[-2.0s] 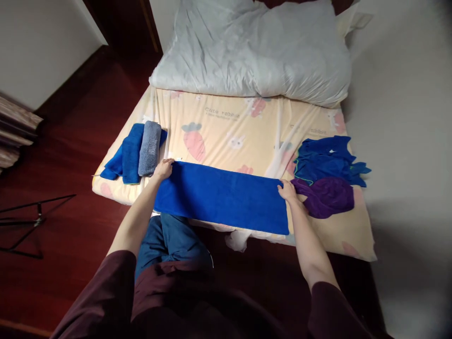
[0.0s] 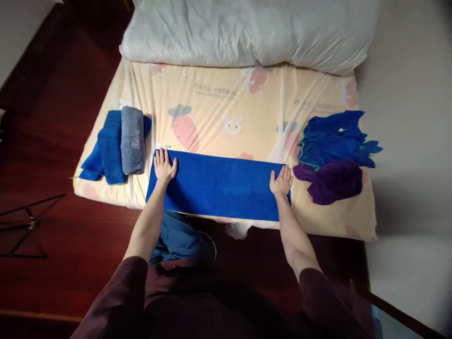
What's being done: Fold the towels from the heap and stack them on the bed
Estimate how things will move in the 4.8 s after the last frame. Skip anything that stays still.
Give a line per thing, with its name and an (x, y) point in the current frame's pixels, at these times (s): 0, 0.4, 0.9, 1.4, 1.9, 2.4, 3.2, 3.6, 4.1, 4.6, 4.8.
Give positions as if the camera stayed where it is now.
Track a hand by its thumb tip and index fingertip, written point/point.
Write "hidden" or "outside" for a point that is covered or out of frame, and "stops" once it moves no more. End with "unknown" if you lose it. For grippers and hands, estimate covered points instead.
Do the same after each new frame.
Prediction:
left hand: (177, 159)/(166, 149) (174, 161)/(166, 151) (212, 203)/(213, 189) (189, 200)/(184, 185) (158, 199)/(147, 187) (159, 197)/(147, 186) (181, 174)/(163, 150) (180, 171)/(163, 149) (177, 235)/(174, 220) (209, 240)/(211, 231) (206, 239)/(207, 235)
right hand: (275, 172)/(285, 166) (274, 170)/(285, 164) (210, 197)/(211, 185) (228, 198)/(233, 186) (272, 204)/(280, 195) (277, 205)/(287, 198) (260, 180)/(283, 161) (260, 176)/(283, 161) (215, 252)/(212, 244) unknown

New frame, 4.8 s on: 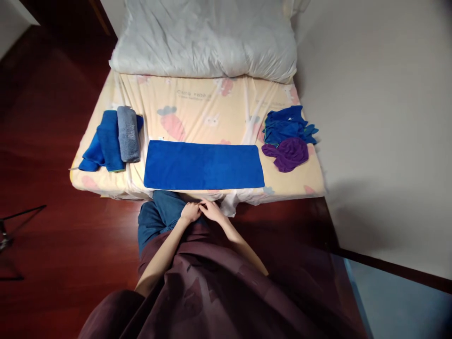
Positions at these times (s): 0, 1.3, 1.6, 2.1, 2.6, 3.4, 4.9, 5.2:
left hand: (201, 209)/(200, 207) (202, 208)/(200, 208) (201, 208)/(200, 209) (201, 209)/(200, 209) (201, 209)/(199, 210) (202, 195)/(205, 192) (206, 184)/(213, 177) (205, 185)/(211, 178)
right hand: (200, 206)/(197, 198) (208, 193)/(207, 191) (206, 191)/(207, 190) (207, 186)/(207, 188) (208, 185)/(204, 181) (210, 189)/(209, 190) (223, 206)/(222, 205) (223, 174)/(221, 176)

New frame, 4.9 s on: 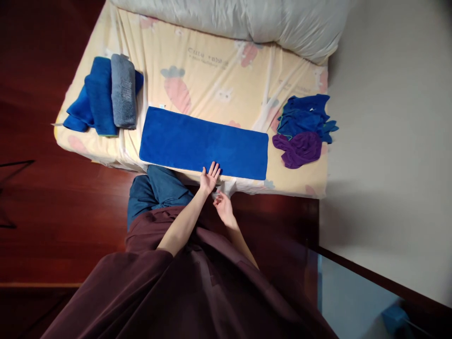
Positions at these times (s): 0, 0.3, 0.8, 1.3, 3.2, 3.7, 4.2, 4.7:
blue microfiber towel: (206, 146) (206, 146) (206, 146) (203, 146) (184, 99) (176, 95) (182, 103) (205, 146)
left hand: (205, 166)/(213, 160) (203, 167)/(211, 161) (203, 167)/(211, 163) (203, 167)/(211, 163) (106, 60)/(106, 68) (70, 16)/(70, 23) (80, 30)/(82, 37) (131, 100)/(122, 82)
right hand: (220, 192)/(218, 191) (225, 159)/(223, 160) (212, 126)/(213, 120) (210, 127)/(214, 129) (248, 36)/(251, 60) (245, 50)/(253, 57) (256, 85)/(261, 86) (280, 140)/(281, 135)

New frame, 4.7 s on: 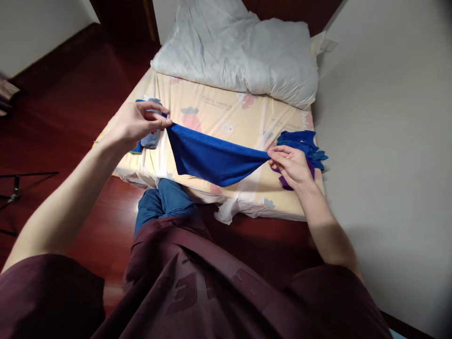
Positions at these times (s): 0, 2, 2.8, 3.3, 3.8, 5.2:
blue microfiber towel: (214, 159) (206, 168) (205, 169) (205, 172) (205, 169) (212, 162)
left hand: (173, 125)/(168, 115) (178, 185)/(174, 186) (185, 163)/(182, 167) (192, 143)/(192, 144) (192, 135)/(193, 136) (179, 129)/(179, 132)
right hand: (268, 153)/(270, 152) (224, 196)/(229, 196) (224, 168)/(228, 172) (228, 151)/(227, 152) (230, 146)/(229, 148) (254, 156)/(256, 154)

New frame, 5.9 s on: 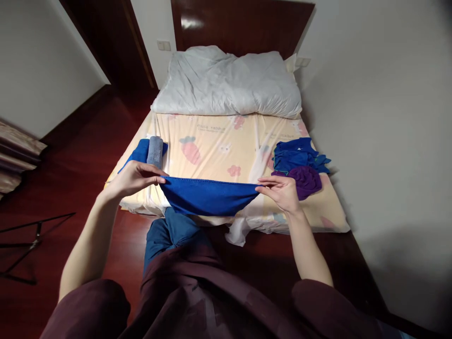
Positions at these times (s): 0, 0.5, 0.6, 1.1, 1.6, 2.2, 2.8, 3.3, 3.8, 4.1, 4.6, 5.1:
blue microfiber towel: (208, 197) (205, 171) (205, 175) (205, 175) (205, 175) (205, 175) stops
left hand: (166, 181)/(167, 178) (181, 146)/(181, 141) (185, 148)/(184, 141) (194, 187)/(193, 177) (184, 199)/(188, 191) (179, 194)/(184, 190) (180, 189)/(181, 192) (181, 189)/(181, 191) (181, 189)/(181, 191) (182, 189)/(181, 191) (182, 190)/(181, 191) (185, 199)/(187, 189)
right hand: (252, 189)/(256, 180) (228, 149)/(228, 145) (224, 150)/(226, 144) (210, 187)/(210, 180) (225, 199)/(221, 190) (229, 198)/(223, 190) (229, 192)/(227, 195) (229, 192)/(227, 195) (229, 191)/(227, 195) (229, 191)/(227, 194) (228, 191)/(227, 194) (228, 197)/(226, 193)

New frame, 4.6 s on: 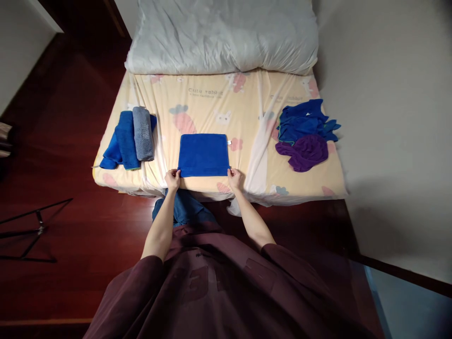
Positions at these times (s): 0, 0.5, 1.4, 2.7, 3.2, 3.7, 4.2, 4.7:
blue microfiber towel: (203, 155) (203, 157) (202, 156) (204, 164) stops
left hand: (179, 170)/(178, 172) (183, 180)/(184, 170) (181, 178)/(188, 169) (177, 178)/(177, 180) (177, 177)/(177, 181) (176, 177)/(173, 176) (184, 184)/(189, 174) (182, 181)/(187, 171)
right hand: (228, 169)/(227, 172) (229, 175)/(227, 170) (225, 175)/(218, 170) (230, 176)/(231, 180) (231, 175)/(232, 181) (238, 172)/(236, 175) (223, 183)/(218, 175) (228, 179)/(221, 171)

